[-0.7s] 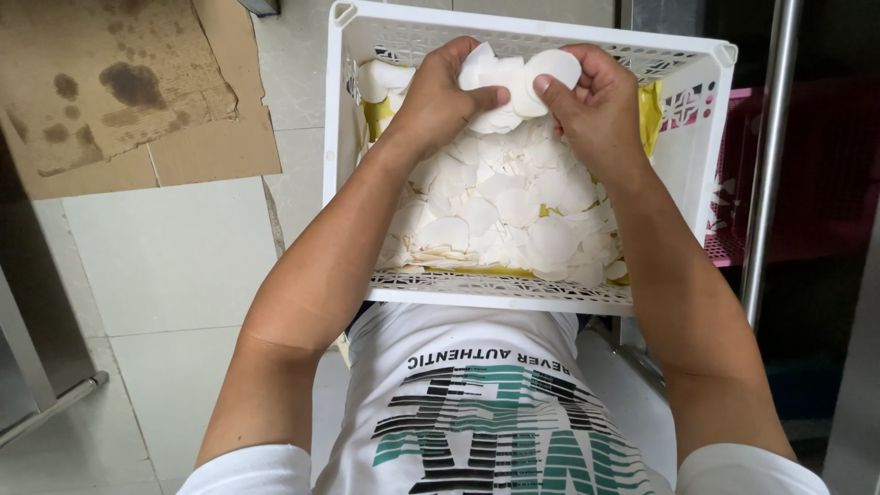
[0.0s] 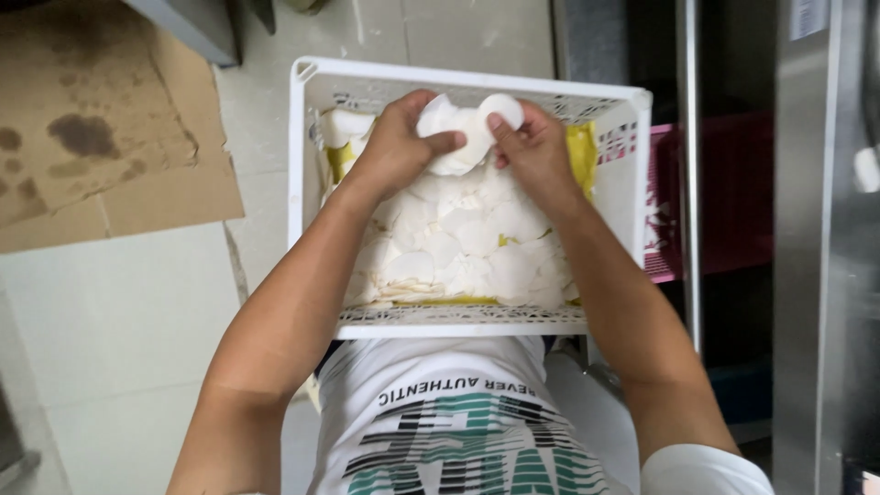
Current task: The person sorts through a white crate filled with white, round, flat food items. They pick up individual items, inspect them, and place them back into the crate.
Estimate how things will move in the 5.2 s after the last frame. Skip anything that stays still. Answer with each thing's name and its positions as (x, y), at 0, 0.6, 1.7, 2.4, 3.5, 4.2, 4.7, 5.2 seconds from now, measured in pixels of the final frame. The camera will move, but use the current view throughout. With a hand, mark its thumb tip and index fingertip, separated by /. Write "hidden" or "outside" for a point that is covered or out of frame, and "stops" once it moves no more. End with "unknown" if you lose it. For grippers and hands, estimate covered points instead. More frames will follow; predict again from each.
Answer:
ragged bunch of white slices: hidden hidden hidden hidden (414, 275) (504, 274) (517, 196) (520, 204)
small bunch of white slices: hidden hidden hidden hidden hidden hidden (436, 163) (454, 175)
left hand: (464, 138)/(455, 108) (466, 124)/(463, 110) (464, 130)/(462, 132) (416, 190)/(420, 174) (413, 220)/(405, 183) (456, 239)/(463, 220) (430, 194)/(445, 148) (463, 216)/(467, 158)
right hand: (489, 117)/(489, 116) (466, 142)/(475, 111) outside (472, 214)/(464, 175) (427, 282)/(414, 259) (509, 276)/(503, 264) (520, 206)/(518, 181) (520, 206)/(513, 187)

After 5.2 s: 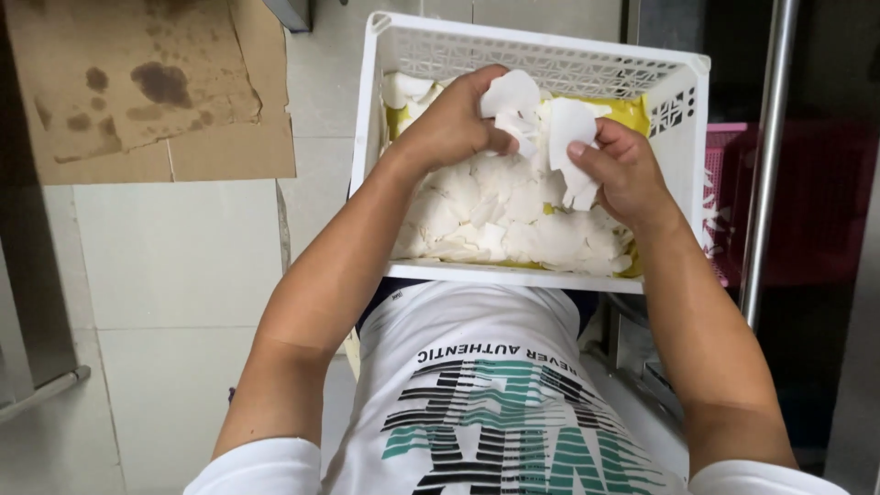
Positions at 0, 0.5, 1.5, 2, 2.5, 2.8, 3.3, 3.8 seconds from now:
small bunch of white slices: (512, 103) (521, 102) (533, 110) (534, 110) (529, 113) (544, 101) (584, 144) hidden
left hand: (515, 146)/(527, 87) (530, 125)/(538, 101) (536, 124)/(533, 104) (536, 114)/(531, 100) (534, 119)/(527, 100) (551, 106)/(540, 96) (592, 163)/(598, 113) (493, 126)/(526, 62)

